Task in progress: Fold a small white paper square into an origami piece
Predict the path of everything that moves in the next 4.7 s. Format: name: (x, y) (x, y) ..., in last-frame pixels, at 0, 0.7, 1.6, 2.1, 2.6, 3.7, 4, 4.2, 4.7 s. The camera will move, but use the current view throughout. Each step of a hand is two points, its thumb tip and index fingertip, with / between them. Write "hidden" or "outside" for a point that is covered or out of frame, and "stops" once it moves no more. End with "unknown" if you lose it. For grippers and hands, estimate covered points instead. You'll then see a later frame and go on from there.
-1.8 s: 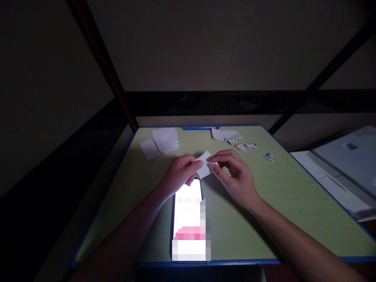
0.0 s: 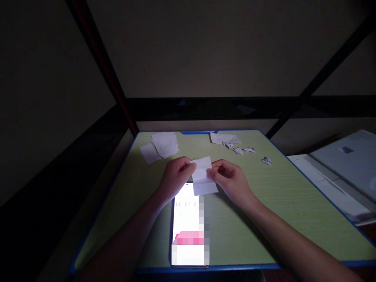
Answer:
small white paper being folded: (203, 175) (201, 176) (202, 182) (204, 178) (202, 180) (209, 177) (211, 180) (211, 182) (211, 191)
left hand: (196, 164)/(191, 175) (194, 163)/(193, 170) (196, 162)/(195, 171) (200, 164)/(202, 166) (198, 164)/(202, 166) (207, 173)/(204, 180) (209, 175)/(204, 183) (209, 175)/(203, 183) (210, 177)/(205, 186)
right hand: (208, 171)/(210, 172) (208, 173)/(208, 169) (208, 176)/(200, 171) (209, 170)/(204, 167) (204, 172)/(206, 175) (213, 166)/(217, 174) (211, 166)/(216, 175) (211, 166)/(216, 176) (215, 165)/(217, 168)

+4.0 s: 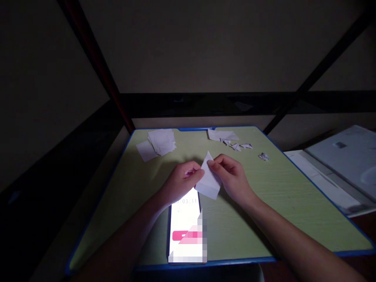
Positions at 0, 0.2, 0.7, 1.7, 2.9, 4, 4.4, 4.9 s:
small white paper being folded: (208, 177) (208, 179) (208, 188) (203, 173) (207, 177) (208, 177) (208, 180) (209, 180)
left hand: (206, 172)/(201, 180) (206, 172)/(201, 181) (207, 174)/(202, 183) (199, 165)/(199, 166) (204, 168)/(201, 172) (205, 168)/(206, 171) (206, 170)/(206, 171) (206, 172)/(207, 172)
right hand: (208, 163)/(213, 172) (208, 163)/(213, 173) (212, 162)/(214, 165) (210, 163)/(210, 161) (212, 160)/(208, 159) (212, 159)/(209, 161) (212, 158)/(211, 164) (211, 158)/(209, 164)

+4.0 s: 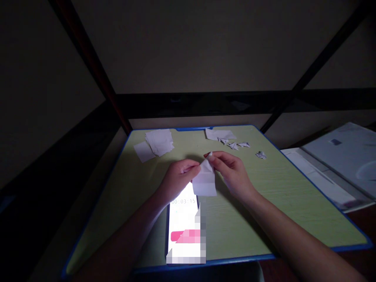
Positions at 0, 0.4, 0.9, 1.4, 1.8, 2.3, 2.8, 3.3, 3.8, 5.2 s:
right hand: (209, 158)/(206, 161) (209, 158)/(209, 164) (208, 158)/(207, 164) (207, 159)/(207, 164) (207, 160)/(207, 165) (207, 159)/(208, 166) (207, 161)/(207, 166) (204, 164)/(205, 167) stops

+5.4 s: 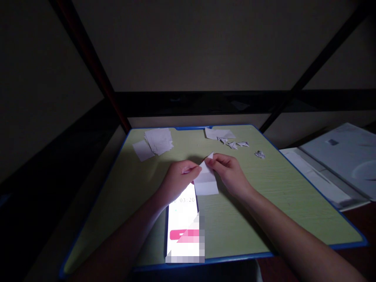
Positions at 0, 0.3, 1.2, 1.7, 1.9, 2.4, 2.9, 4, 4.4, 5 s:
small white paper being folded: (206, 177) (207, 178) (206, 179) (198, 164) (200, 165) (199, 164) (201, 168) (200, 171) stops
left hand: (202, 169)/(201, 175) (203, 170)/(202, 177) (202, 170)/(201, 178) (193, 159)/(194, 163) (193, 160)/(192, 154) (194, 161)/(195, 156) (194, 160)/(193, 171) (194, 161)/(193, 166) (196, 161)/(191, 163) (197, 164)/(196, 163)
right hand: (206, 160)/(208, 169) (206, 161)/(207, 168) (207, 159)/(208, 164) (204, 165)/(199, 162) (203, 164)/(199, 163) (203, 163)/(204, 170) (203, 163)/(206, 164) (205, 164)/(210, 164) stops

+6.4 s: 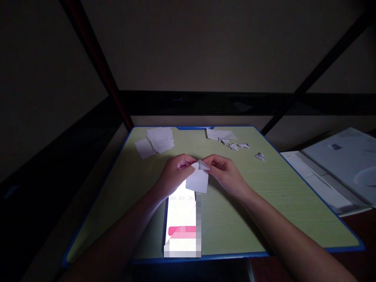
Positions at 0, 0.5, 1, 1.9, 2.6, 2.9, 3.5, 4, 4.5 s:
small white paper being folded: (198, 177) (201, 179) (202, 180) (204, 183) (203, 180) (205, 180) (204, 176) (202, 176) (203, 180)
left hand: (197, 167)/(197, 165) (198, 167)/(198, 168) (200, 169)/(199, 171) (198, 172)/(198, 172) (198, 169)/(197, 171) (199, 169)/(198, 172) (199, 167)/(200, 172) stops

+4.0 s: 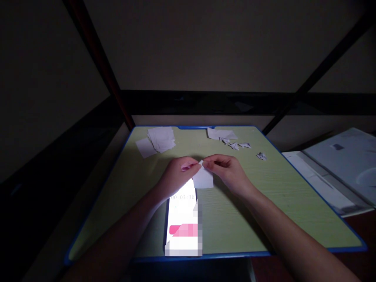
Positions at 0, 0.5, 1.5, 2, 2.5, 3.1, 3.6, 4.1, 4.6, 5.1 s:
left hand: (200, 167)/(201, 171) (201, 169)/(201, 171) (203, 167)/(201, 175) (203, 168)/(201, 177) (200, 164)/(199, 166) (195, 162)/(196, 167) (198, 163)/(197, 172) (201, 167)/(199, 176) (204, 171)/(201, 180) (200, 165)/(196, 171)
right hand: (203, 164)/(202, 164) (202, 166)/(202, 166) (205, 164)/(205, 166) (204, 163)/(206, 168) (200, 166)/(203, 173) (200, 168)/(201, 172) (203, 162)/(201, 165) (205, 164)/(205, 167) (206, 167)/(210, 170) (202, 164)/(207, 171)

